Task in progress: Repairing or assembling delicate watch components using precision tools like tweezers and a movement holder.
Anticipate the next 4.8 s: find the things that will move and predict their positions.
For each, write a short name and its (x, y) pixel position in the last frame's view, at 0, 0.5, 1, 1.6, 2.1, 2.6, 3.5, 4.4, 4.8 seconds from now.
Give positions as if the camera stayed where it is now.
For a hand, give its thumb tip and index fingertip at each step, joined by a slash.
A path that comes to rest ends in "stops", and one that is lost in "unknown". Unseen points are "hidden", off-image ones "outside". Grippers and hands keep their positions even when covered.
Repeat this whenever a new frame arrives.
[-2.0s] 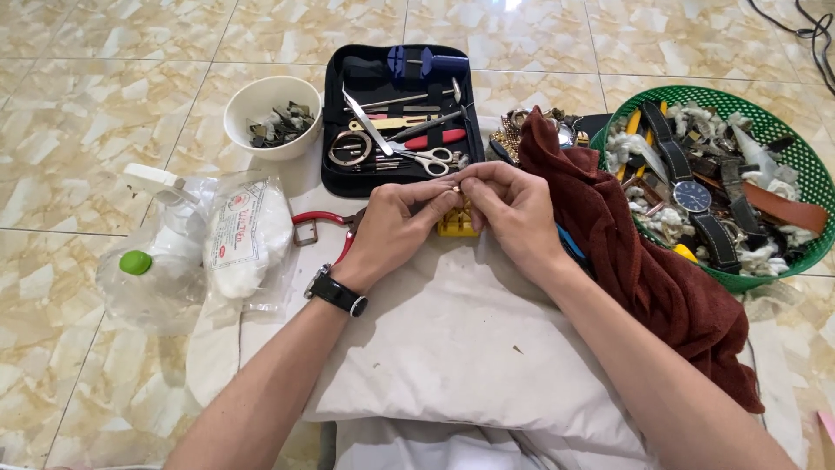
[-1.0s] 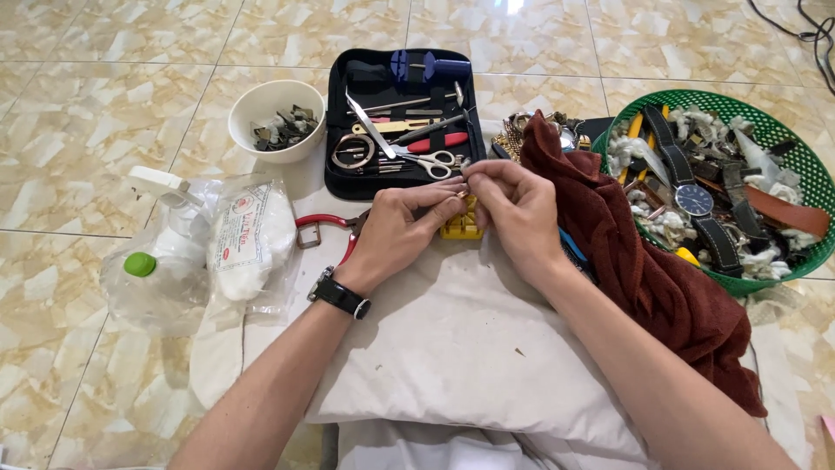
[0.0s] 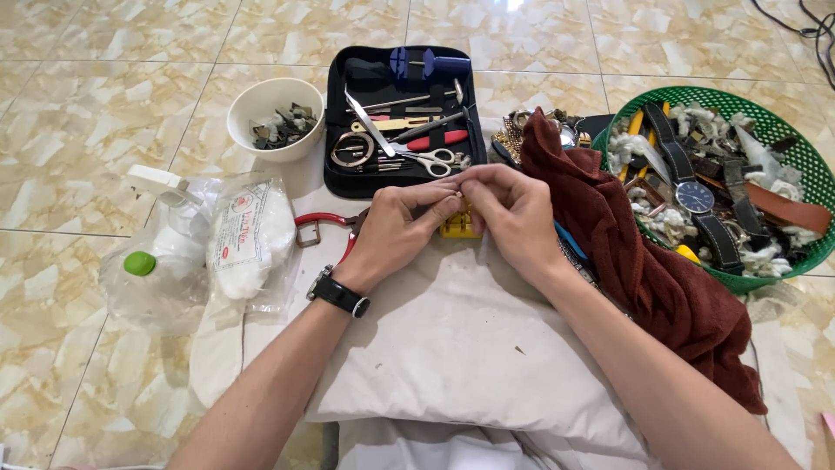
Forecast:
rose-gold watch case ring: (459, 193) (459, 193) (459, 189) (452, 180) (448, 171) (427, 162) (445, 180) (452, 183) (453, 185)
metal tweezers with cotton wad: hidden hidden hidden hidden hidden (503, 180) (479, 171) (482, 167) (475, 191)
left hand: (455, 203)/(465, 200) (453, 202)/(463, 199) (457, 201)/(464, 196) (454, 192)/(466, 187) (447, 184)/(455, 178) (431, 173)/(432, 166) (448, 193)/(450, 181) stops
right hand: (466, 188)/(455, 179) (470, 183)/(456, 177) (470, 182)/(457, 173) (483, 185)/(469, 179) (505, 179)/(493, 170) (508, 197)/(515, 180) (485, 180)/(489, 172) (494, 176)/(496, 177) (488, 201)/(488, 197)

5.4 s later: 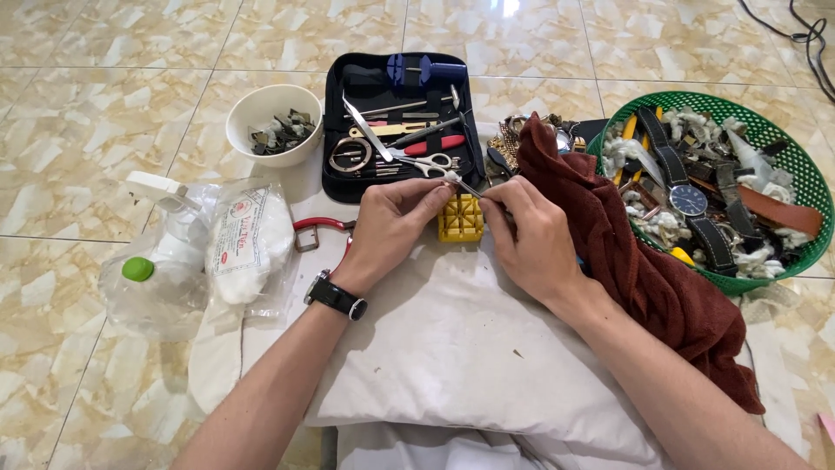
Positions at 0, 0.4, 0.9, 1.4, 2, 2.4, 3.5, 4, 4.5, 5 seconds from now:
left hand: (452, 194)/(456, 184) (452, 198)/(456, 189) (452, 192)/(458, 186) (449, 193)/(447, 184) (443, 187)/(445, 179) (441, 189)/(442, 181) (433, 184)/(437, 182) (434, 183)/(441, 185) (446, 191)/(446, 189) (447, 194)/(444, 193)

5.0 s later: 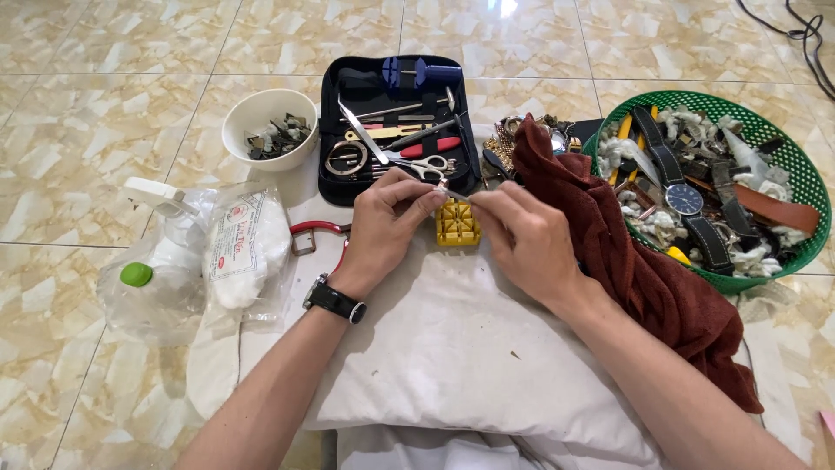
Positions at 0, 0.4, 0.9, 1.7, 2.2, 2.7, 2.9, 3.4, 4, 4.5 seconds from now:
metal tweezers with cotton wad: (458, 196) (470, 184) (468, 186) (466, 188) (462, 188) (464, 189) (463, 193) (466, 192) (460, 193) (456, 199)
left hand: (444, 194)/(442, 193) (448, 205)/(447, 189) (443, 196)/(447, 191) (445, 196)/(447, 191) (450, 200)/(450, 196) (448, 203)/(452, 200) (454, 213)/(452, 206) (452, 203)/(456, 200) stops

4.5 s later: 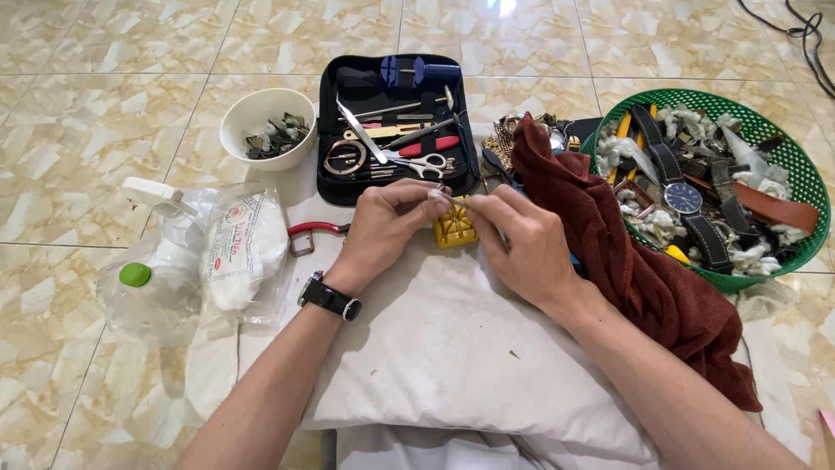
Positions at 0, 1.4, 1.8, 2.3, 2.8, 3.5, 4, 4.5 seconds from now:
metal tweezers with cotton wad: (455, 200) (468, 186) (465, 186) (462, 191) (462, 191) (454, 203) stops
left hand: (451, 203)/(452, 198) (443, 213)/(441, 158) (444, 215)/(438, 162) (446, 209)/(438, 167) (449, 208)/(438, 168) (449, 211)/(433, 169) stops
right hand: (473, 208)/(465, 209) (483, 196)/(474, 194) (481, 198)/(473, 195) (478, 202)/(470, 199) (477, 200)/(472, 196) (470, 208)/(464, 206) stops

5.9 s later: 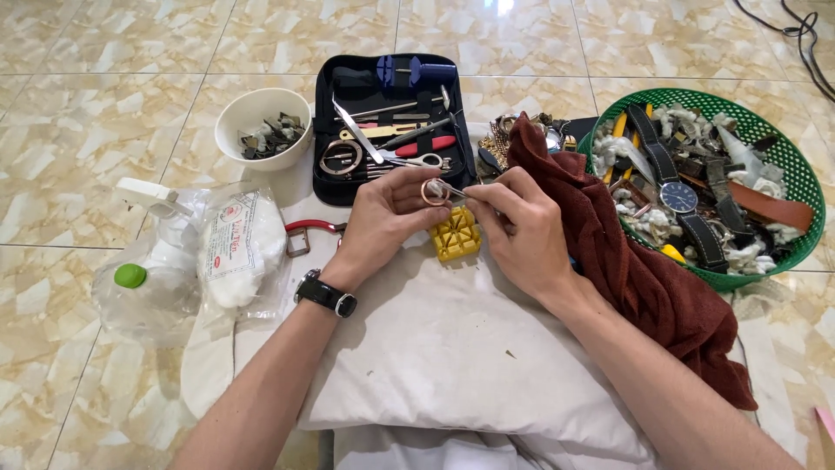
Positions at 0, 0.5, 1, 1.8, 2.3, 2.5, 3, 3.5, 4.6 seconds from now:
rose-gold watch case ring: (436, 192) (440, 198) (441, 198) (429, 184) (426, 164) (438, 156) (548, 165) hidden (636, 202)
metal tweezers with cotton wad: (455, 192) (449, 195) (447, 202) (466, 188) (469, 191) (468, 194) (469, 199) stops
left hand: (453, 220)/(442, 171) (453, 225)/(446, 176) (453, 226)/(446, 176) (449, 206)/(432, 171) (442, 185)/(422, 149) (451, 172)/(436, 142) (560, 193)/(553, 154) (662, 218)/(639, 189) (478, 173)/(490, 167)
right hand: (472, 197)/(464, 193) (467, 203)/(460, 197) (464, 207)/(457, 202) (481, 199)/(479, 196) (483, 200)/(483, 196) (483, 204)/(482, 201) (489, 220)/(500, 221) (487, 214)/(487, 215) (481, 208)/(482, 203)

